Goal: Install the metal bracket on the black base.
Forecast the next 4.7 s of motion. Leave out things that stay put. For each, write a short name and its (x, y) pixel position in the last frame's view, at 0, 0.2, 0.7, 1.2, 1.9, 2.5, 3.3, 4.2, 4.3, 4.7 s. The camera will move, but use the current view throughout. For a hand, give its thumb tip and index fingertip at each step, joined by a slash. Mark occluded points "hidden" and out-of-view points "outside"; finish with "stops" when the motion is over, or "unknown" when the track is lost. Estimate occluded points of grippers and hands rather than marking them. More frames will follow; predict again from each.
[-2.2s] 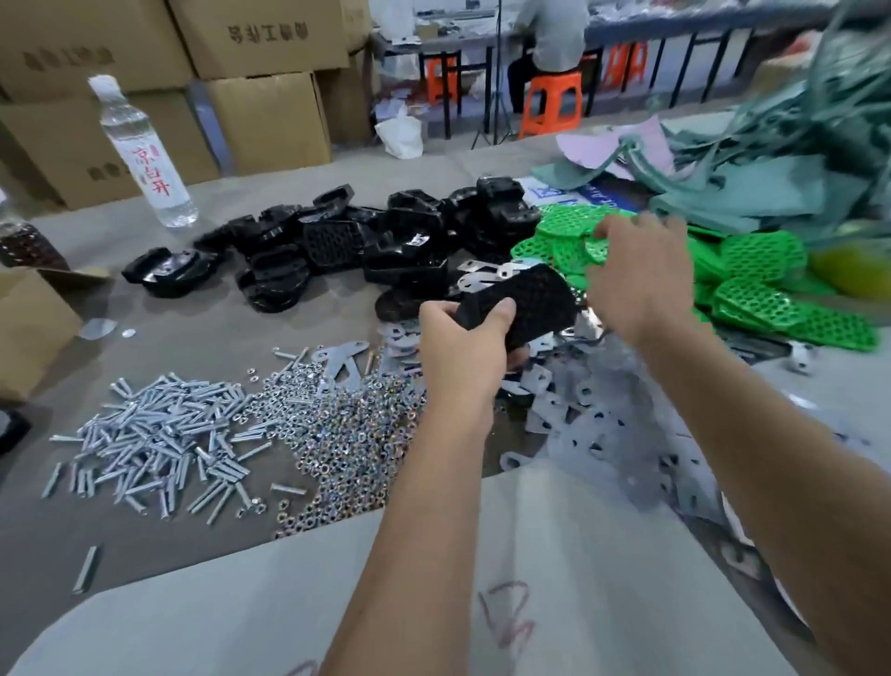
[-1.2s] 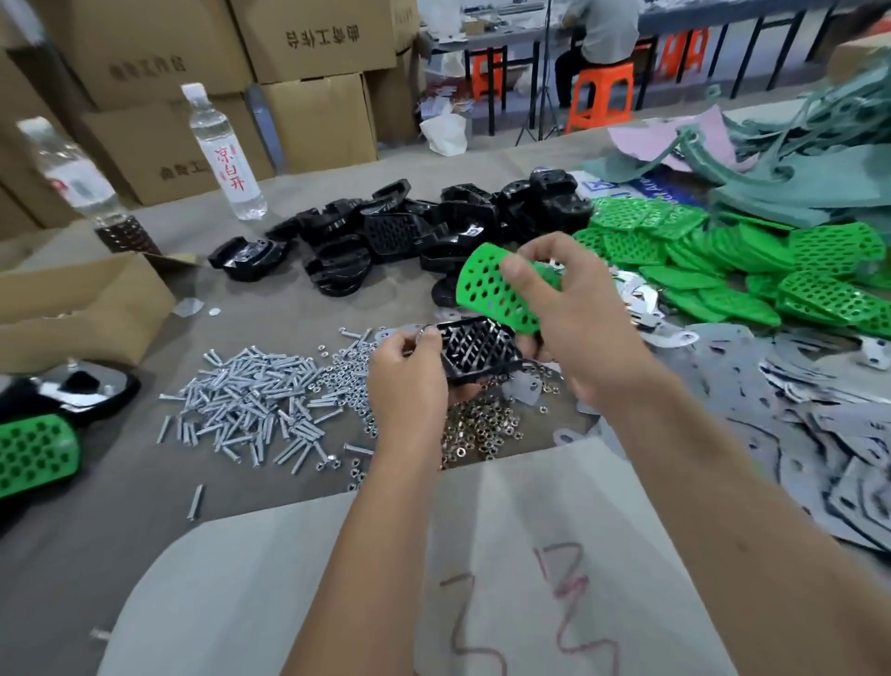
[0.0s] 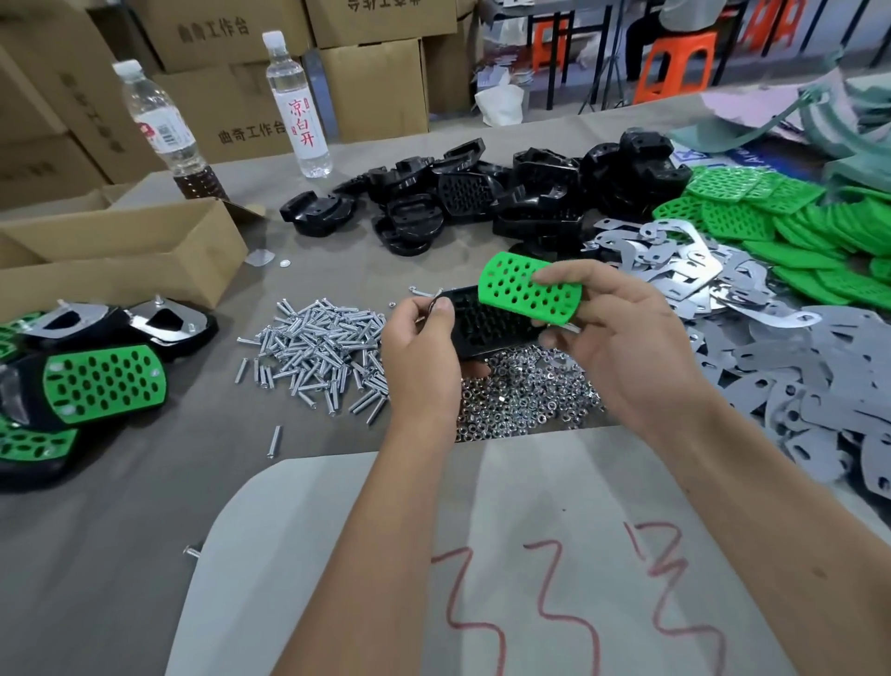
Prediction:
black plastic base: (484, 321) (492, 317) (496, 319) (497, 329) (489, 316) (494, 325) (507, 325) stops
green perforated plate: (529, 289) (529, 312) (522, 317) (519, 327) (558, 282) (539, 320) (520, 320) stops
left hand: (442, 304)/(454, 313) (444, 300)/(458, 306) (453, 299)/(466, 305) (462, 300)/(484, 310) (445, 297)/(463, 316) (452, 295)/(468, 319) (461, 308)/(471, 319) (494, 318)/(476, 314) (495, 321)/(477, 316) (499, 312)/(481, 304)
right hand: (567, 311)/(540, 292) (533, 313)/(541, 305) (525, 319)/(537, 284) (518, 327)/(521, 293) (570, 286)/(571, 253) (521, 314)/(532, 291) (510, 311)/(550, 307) (505, 316)/(547, 312) (505, 318)/(548, 311) (507, 316)/(556, 285)

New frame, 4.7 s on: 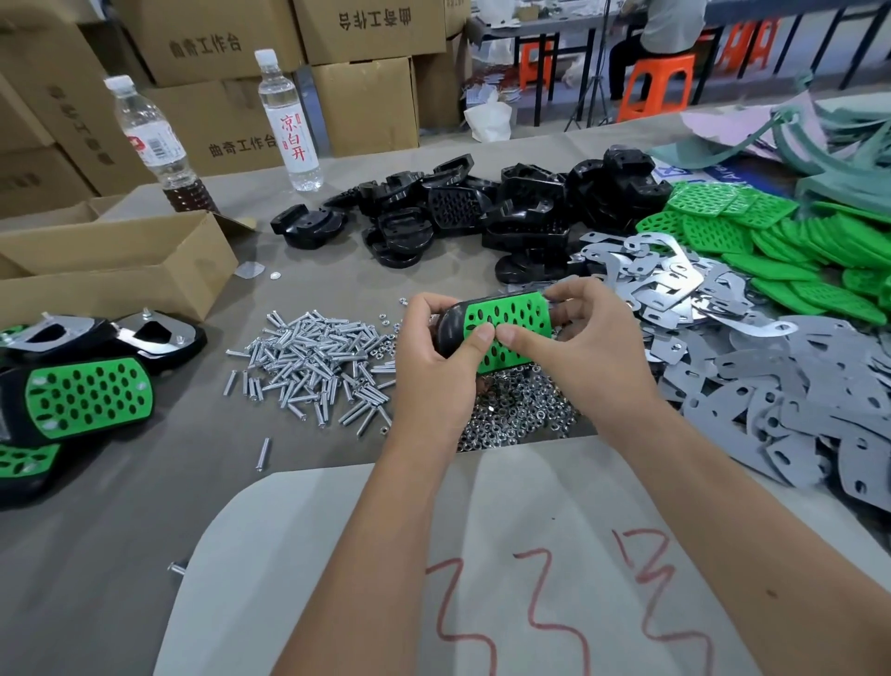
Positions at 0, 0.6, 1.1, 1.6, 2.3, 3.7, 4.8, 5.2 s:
black plastic base: (493, 332) (493, 334) (483, 326) (485, 330) (493, 352) (443, 316) (358, 327) (409, 345)
green perforated plate: (507, 330) (507, 334) (496, 324) (498, 328) (504, 351) (456, 313) (375, 328) (423, 349)
left hand: (488, 323)/(471, 315) (487, 322)/(478, 305) (473, 313)/(463, 301) (473, 320)/(475, 315) (495, 312)/(508, 326) (423, 304)/(431, 310) (334, 284)/(342, 311) (386, 294)/(387, 321)
right hand: (496, 327)/(544, 296) (527, 334)/(515, 314) (531, 312)/(512, 303) (533, 313)/(510, 309) (523, 317)/(498, 313) (493, 383)/(501, 368) (432, 409)/(421, 403) (482, 362)/(488, 366)

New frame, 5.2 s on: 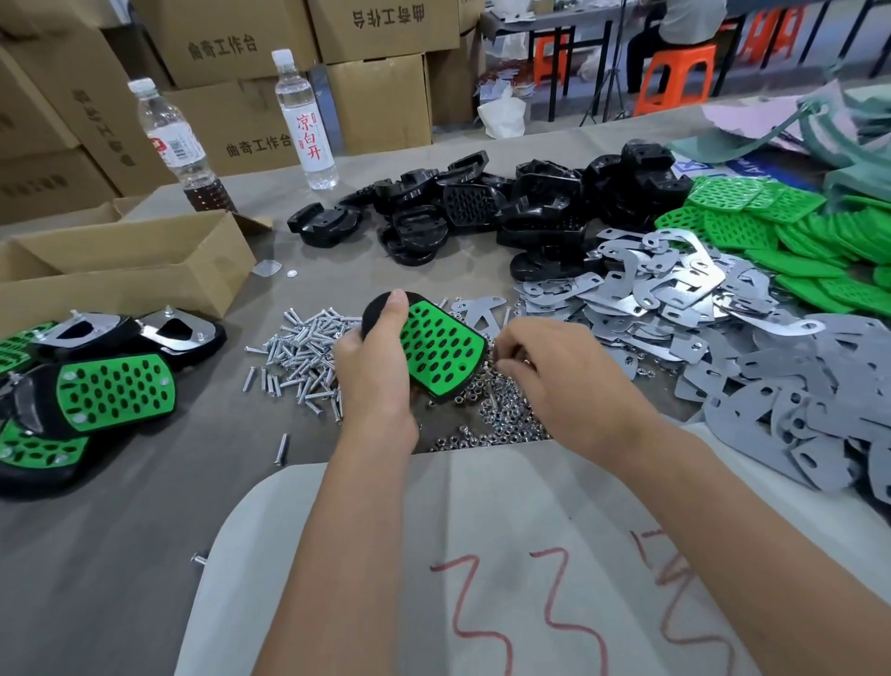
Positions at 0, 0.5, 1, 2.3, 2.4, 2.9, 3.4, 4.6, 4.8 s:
black plastic base: (425, 343) (430, 347) (462, 359) (505, 375) (504, 376) (513, 368) (510, 374) (533, 340) (536, 339)
green perforated plate: (439, 347) (442, 353) (474, 373) (515, 385) (513, 386) (517, 380) (514, 386) (536, 352) (539, 351)
silver screw: hidden (495, 362) (506, 316) (515, 323) (515, 324) (518, 330) (516, 338) hidden hidden
silver screw: hidden hidden hidden hidden hidden hidden hidden (423, 400) (414, 342)
left hand: (402, 292)/(402, 318) (411, 294)/(407, 318) (465, 292)/(462, 321) (494, 286)/(488, 342) (490, 287)/(486, 344) (476, 282)/(478, 342) (465, 288)/(463, 335) (412, 396)/(418, 396) (405, 340)/(413, 336)
right hand: (498, 360)/(504, 365) (486, 380)/(503, 366) (517, 320)/(512, 308) (512, 318)/(523, 339) (510, 318)/(520, 340) (523, 313)/(503, 319) (514, 322)/(503, 333) (543, 303)/(540, 307) (547, 301)/(548, 309)

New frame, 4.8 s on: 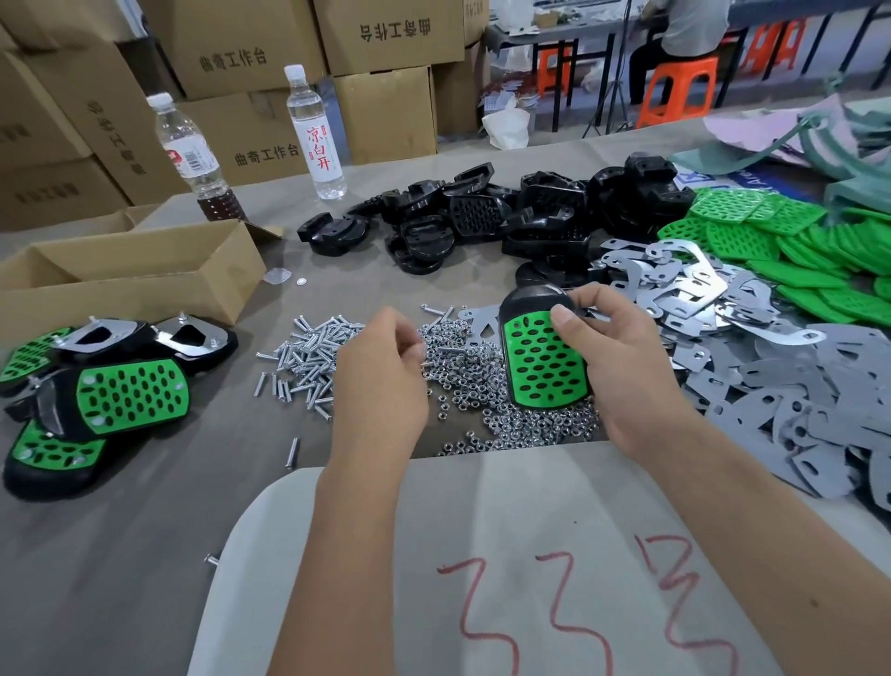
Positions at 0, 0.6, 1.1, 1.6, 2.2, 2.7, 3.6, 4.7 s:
black plastic base: (542, 347) (535, 356) (538, 357) (534, 357) (531, 349) (519, 367) (534, 366) (487, 332)
green perforated plate: (544, 358) (538, 367) (539, 370) (537, 369) (532, 361) (525, 373) (538, 371) (494, 336)
silver screw: (422, 348) (505, 330) (512, 330) (506, 329) hidden hidden hidden (465, 319)
silver screw: hidden hidden hidden hidden hidden (401, 420) (532, 334) (511, 350)
left hand: (413, 347)/(421, 343) (499, 324)/(501, 320) (503, 330)/(499, 338) (499, 331)/(497, 340) (504, 314)/(488, 320) (397, 423)/(386, 410) (502, 312)/(491, 350) (480, 338)/(483, 347)
right hand: (552, 310)/(554, 317) (544, 313)/(553, 316) (543, 317)/(553, 325) (541, 319)/(552, 326) (547, 307)/(551, 309) (537, 322)/(551, 307) (535, 321)/(541, 321) (519, 348)/(531, 355)

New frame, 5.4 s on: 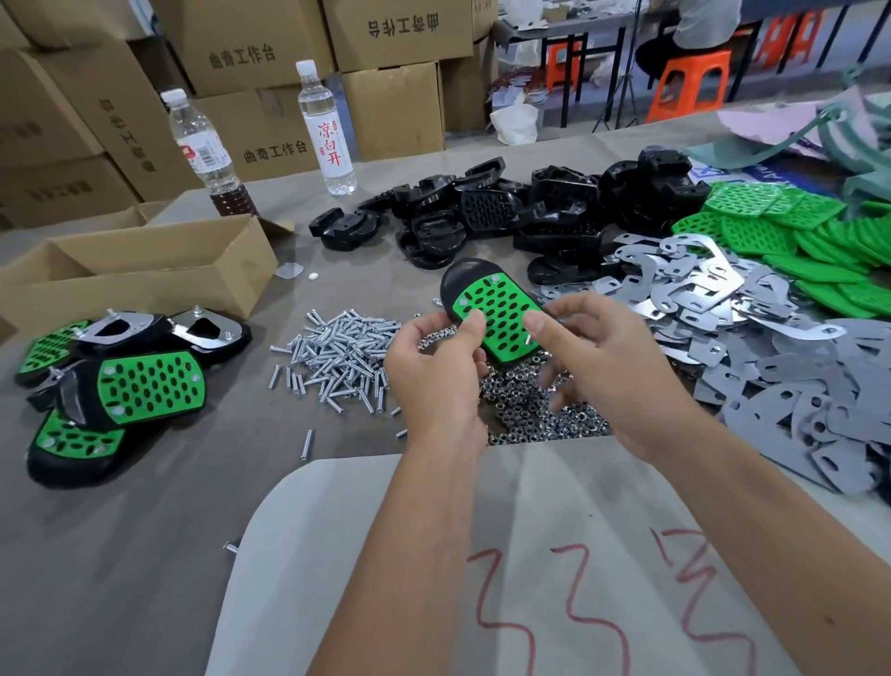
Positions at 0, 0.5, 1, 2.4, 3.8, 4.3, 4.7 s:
black plastic base: (491, 312) (501, 319) (497, 322) (462, 340) (623, 369) (526, 347) (508, 344)
silver screw: (500, 280) (503, 289) (492, 287) (433, 316) (591, 341) (501, 325) (482, 322)
silver screw: (465, 302) (472, 308) hidden (474, 305) (643, 332) (542, 313) (523, 310)
silver screw: hidden hidden (524, 351) (483, 375) (642, 424) (552, 390) (532, 384)
narrow metal bracket: hidden hidden hidden hidden (768, 303) (597, 293) (605, 303)
left hand: (477, 319)/(461, 321) (478, 322)/(465, 326) (461, 320)/(455, 341) (480, 333)/(473, 318) (640, 363)/(648, 338) (544, 342)/(537, 322) (523, 338)/(518, 321)
right hand: (527, 317)/(537, 320) (528, 339)/(519, 337) (524, 346)/(528, 324) (554, 354)/(550, 347) (783, 285)/(779, 299) (609, 301)/(606, 292) (611, 311)/(618, 309)

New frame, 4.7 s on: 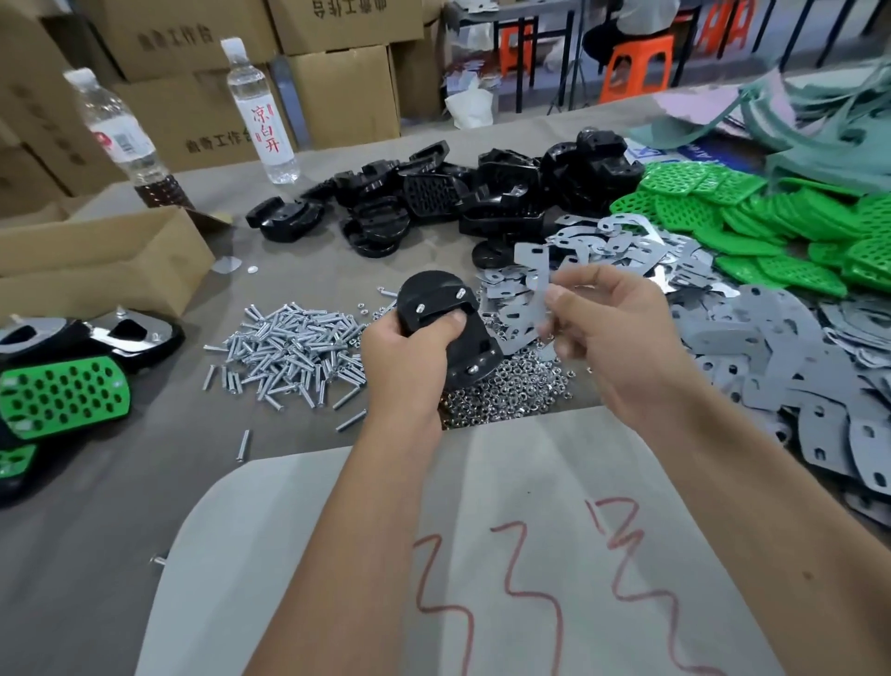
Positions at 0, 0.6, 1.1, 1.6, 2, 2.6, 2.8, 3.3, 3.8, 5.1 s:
black plastic base: (448, 329) (635, 327) (573, 310) (447, 334) (438, 333) (424, 319) (415, 320) (434, 323) (434, 322) (453, 327)
silver screw: (420, 308) (611, 303) (546, 288) (421, 313) (411, 309) (395, 302) (387, 302) (421, 305) (423, 306) (439, 304)
silver screw: (461, 294) (661, 297) (588, 275) (460, 298) (451, 294) (438, 288) (442, 288) (454, 289) (456, 295) (473, 293)
silver screw: (473, 368) (655, 384) (603, 353) (475, 373) (467, 367) (447, 366) (443, 360) (456, 367) (469, 375) (491, 370)
L-shaped metal bracket: hidden hidden (681, 257) (506, 283) (502, 315) (488, 306) (478, 290) (459, 311) (459, 314) (481, 315)
left hand: (463, 322)/(456, 305) (663, 322)/(661, 299) (589, 305)/(587, 293) (463, 323)/(460, 313) (460, 320)/(454, 309) (443, 314)/(436, 294) (434, 311)/(426, 296) (452, 318)/(447, 309) (453, 320)/(448, 308) (479, 362)/(471, 310)
right hand: (545, 290)/(551, 288) (704, 349)/(812, 363) (704, 209)/(693, 205) (536, 282)/(530, 265) (513, 296)/(539, 295) (533, 307)/(500, 306) (510, 307)/(499, 293) (479, 336)/(483, 334) (476, 342)/(478, 352) (490, 332)/(498, 348)

